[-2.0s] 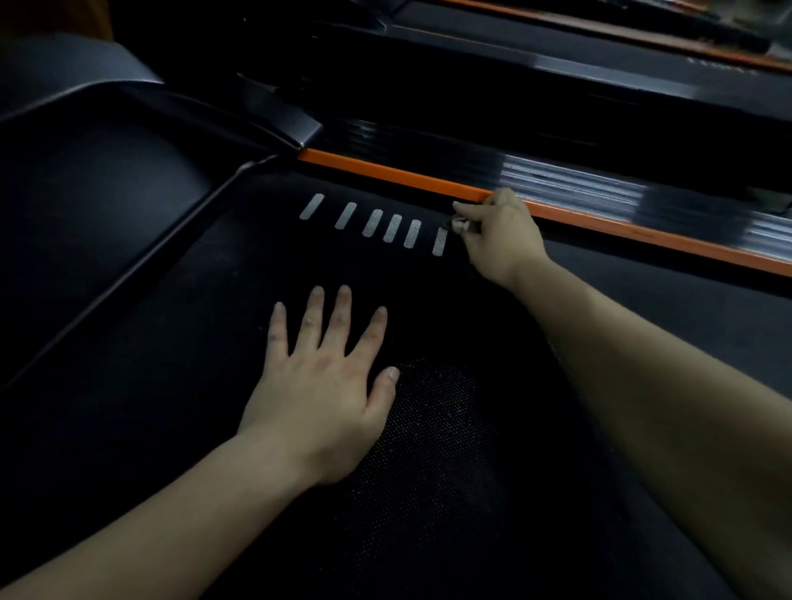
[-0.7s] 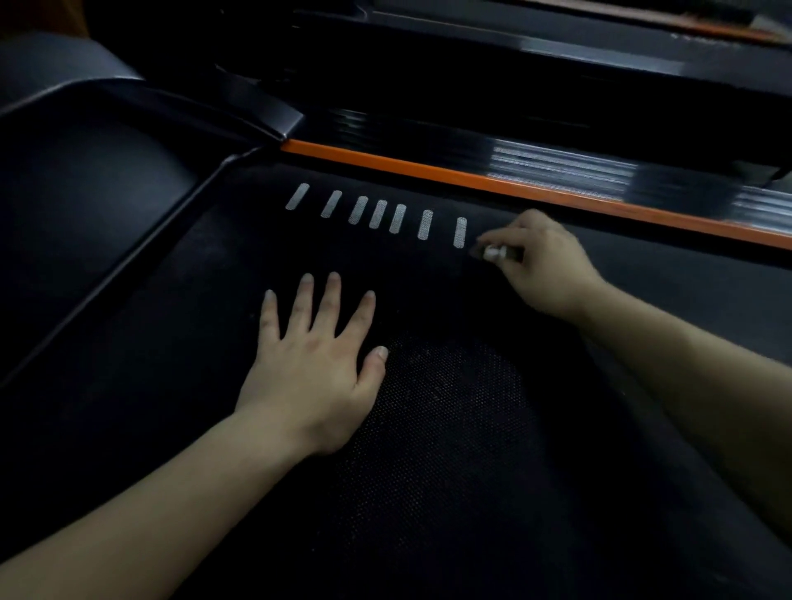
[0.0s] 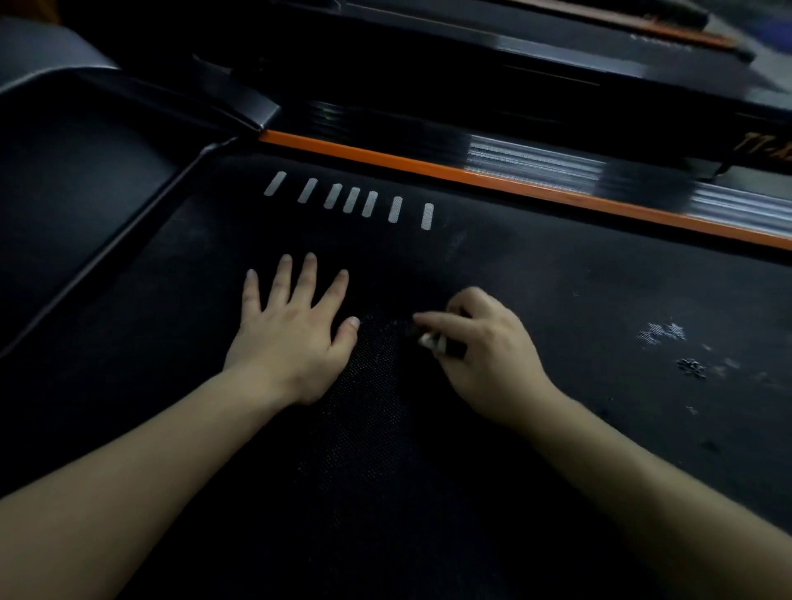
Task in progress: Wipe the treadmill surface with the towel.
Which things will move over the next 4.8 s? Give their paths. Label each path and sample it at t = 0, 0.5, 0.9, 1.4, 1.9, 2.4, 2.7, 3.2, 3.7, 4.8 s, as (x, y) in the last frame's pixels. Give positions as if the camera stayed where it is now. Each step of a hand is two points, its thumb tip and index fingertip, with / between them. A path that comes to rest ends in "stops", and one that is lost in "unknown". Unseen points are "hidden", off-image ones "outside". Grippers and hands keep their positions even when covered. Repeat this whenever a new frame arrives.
small dark crumpled towel: (436, 343) (474, 310) (476, 336) (471, 479) (506, 515) (565, 459) (566, 486) (549, 317) (530, 285) (555, 218)
left hand: (352, 314)/(339, 264) (352, 315)/(340, 266) (351, 315)/(340, 266) (352, 316)/(339, 267) (376, 377)/(362, 316) (405, 388)/(381, 325) (421, 387)/(404, 324) (460, 327)/(447, 278) (462, 326)/(447, 278) (463, 323)/(450, 271)
right hand: (424, 337)/(416, 319) (443, 295)/(442, 291) (449, 323)/(443, 310) (440, 520)/(416, 468) (476, 554)/(450, 510) (528, 480)/(507, 448) (538, 520)/(509, 490) (527, 314)/(515, 301) (512, 283)/(503, 273) (535, 207)/(537, 198)

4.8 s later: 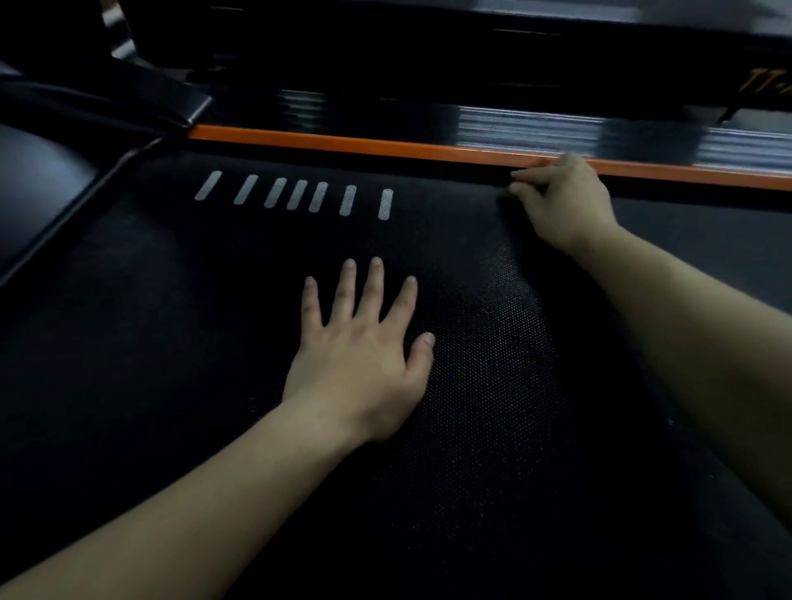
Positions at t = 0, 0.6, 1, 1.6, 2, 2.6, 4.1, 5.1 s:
small dark crumpled towel: (533, 188) (549, 230) (580, 264) (599, 436) (675, 571) outside (706, 350) (597, 241)
left hand: (426, 328)/(409, 266) (427, 329)/(411, 268) (427, 332)/(410, 271) (427, 336)/(408, 276) (524, 482)/(485, 382) (536, 478)/(498, 381) (599, 429)/(552, 344) (588, 383)/(529, 296)
right hand: (508, 178)/(511, 168) (532, 225)/(526, 212) (558, 258)/(550, 240) (566, 425)/(545, 397) (648, 578)/(608, 532) outside (678, 355)/(652, 333) (585, 236)/(578, 229)

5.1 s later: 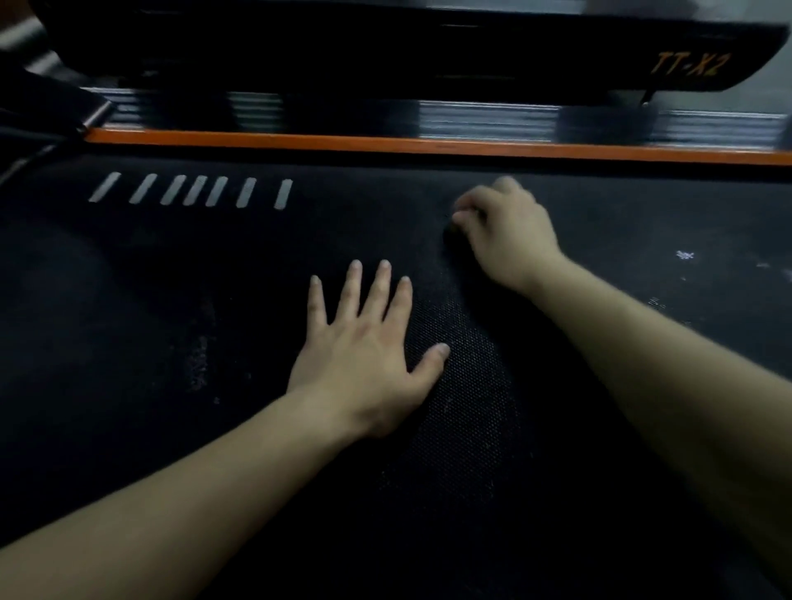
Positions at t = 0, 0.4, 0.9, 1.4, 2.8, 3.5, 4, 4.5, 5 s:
small dark crumpled towel: (473, 215) (460, 190) (496, 164) (483, 177) (529, 227) (582, 270) (604, 455) (699, 559) (777, 558)
left hand: (443, 341)/(404, 269) (442, 340)/(403, 266) (443, 342)/(405, 266) (442, 342)/(405, 265) (445, 339)/(411, 267) (447, 344)/(413, 272) (448, 346)/(412, 275) (534, 487)/(493, 385) (578, 534)/(512, 413)
right hand: (459, 211)/(458, 206) (445, 192)/(446, 183) (470, 164)/(480, 165) (464, 185)/(473, 173) (509, 233)/(535, 234) (568, 268)/(598, 276) (597, 473)/(621, 458) (691, 584)/(707, 552) (784, 596)/(770, 539)

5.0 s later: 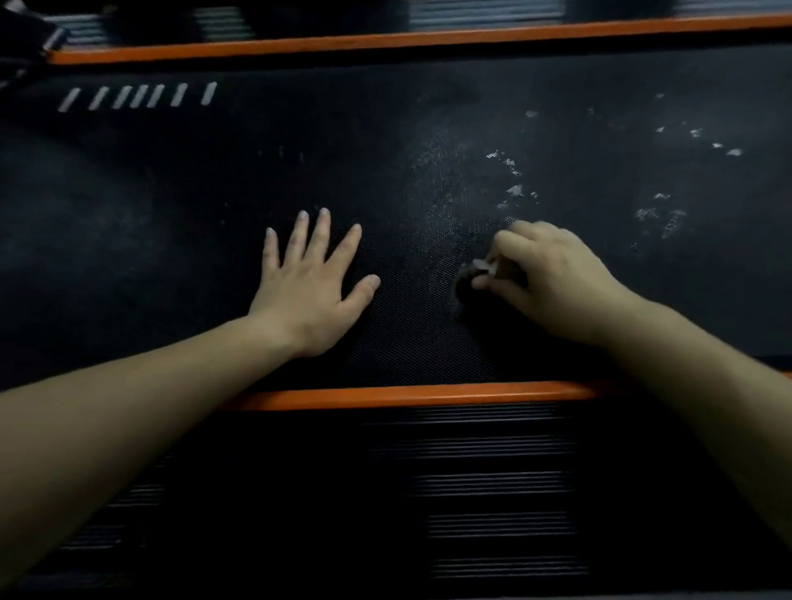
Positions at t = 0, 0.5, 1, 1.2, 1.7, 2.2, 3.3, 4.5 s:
small dark crumpled towel: (483, 272) (487, 269) (463, 251) (503, 167) (477, 143) (459, 127) (450, 48) (503, 61)
left hand: (375, 276)/(355, 223) (374, 280)/(359, 225) (404, 247)/(394, 201) (398, 248)/(387, 197) (423, 180)/(403, 149) (423, 176)/(405, 141) (433, 143)/(417, 110) (433, 146)/(416, 115)
right hand: (470, 282)/(493, 271) (479, 269)/(506, 263) (452, 256)/(480, 255) (484, 164)/(515, 167) (463, 144)/(490, 146) (447, 136)/(472, 133) (436, 51)/(453, 54) (485, 58)/(500, 67)

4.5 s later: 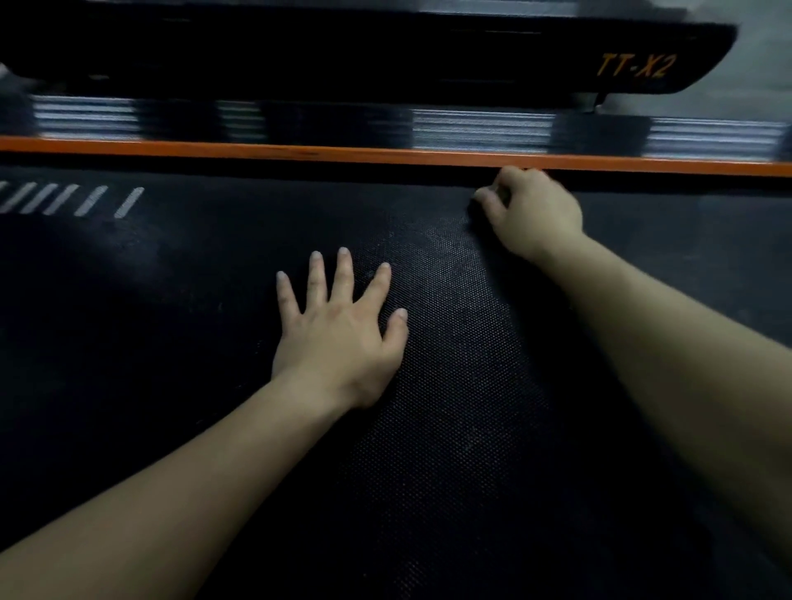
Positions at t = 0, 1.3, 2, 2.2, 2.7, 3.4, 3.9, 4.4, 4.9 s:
small dark crumpled towel: (497, 195) (557, 376) outside (634, 583) outside (668, 433) (632, 420) (577, 292) (553, 192)
left hand: (400, 308)/(383, 257) (456, 440)/(420, 354) (482, 508)/(437, 403) (485, 510)/(437, 405) (483, 509)/(438, 407) (487, 492)/(436, 403) (520, 505)/(460, 401) (542, 373)/(499, 305) (553, 342)/(506, 281)
right hand: (475, 192)/(494, 200) (544, 376)/(564, 375) outside outside/(620, 552) outside (649, 432)/(660, 431) (622, 416)/(637, 416) (552, 305)/(566, 301) (530, 185)/(546, 197)

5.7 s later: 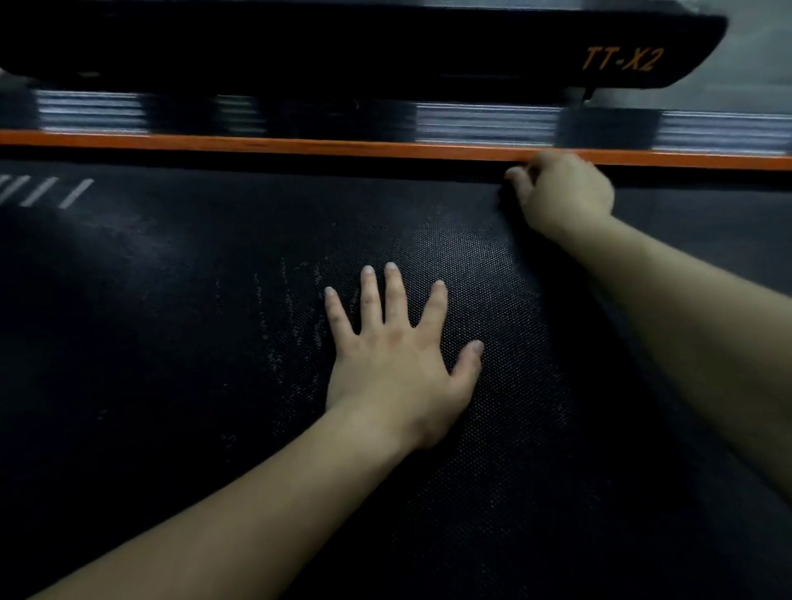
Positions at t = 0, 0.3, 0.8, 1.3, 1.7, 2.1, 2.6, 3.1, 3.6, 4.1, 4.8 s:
small dark crumpled towel: (527, 176) (551, 165) (549, 237) (581, 289) (609, 348) (628, 433) (709, 497) outside outside outside (769, 537)
left hand: (474, 338)/(438, 271) (476, 337)/(438, 270) (475, 340)/(439, 274) (479, 340)/(436, 276) (493, 383)/(454, 308) (541, 484)/(489, 370) (534, 477)/(487, 374) (535, 502)/(492, 400) (540, 504)/(494, 402) (548, 511)/(497, 404) (588, 511)/(506, 404)
right hand: (514, 167)/(534, 181) (534, 157)/(549, 172) (535, 230)/(556, 246) (569, 282)/(589, 294) (593, 343)/(611, 348) (618, 435)/(628, 426) (711, 512)/(689, 484) outside outside outside (738, 543)/(702, 484)

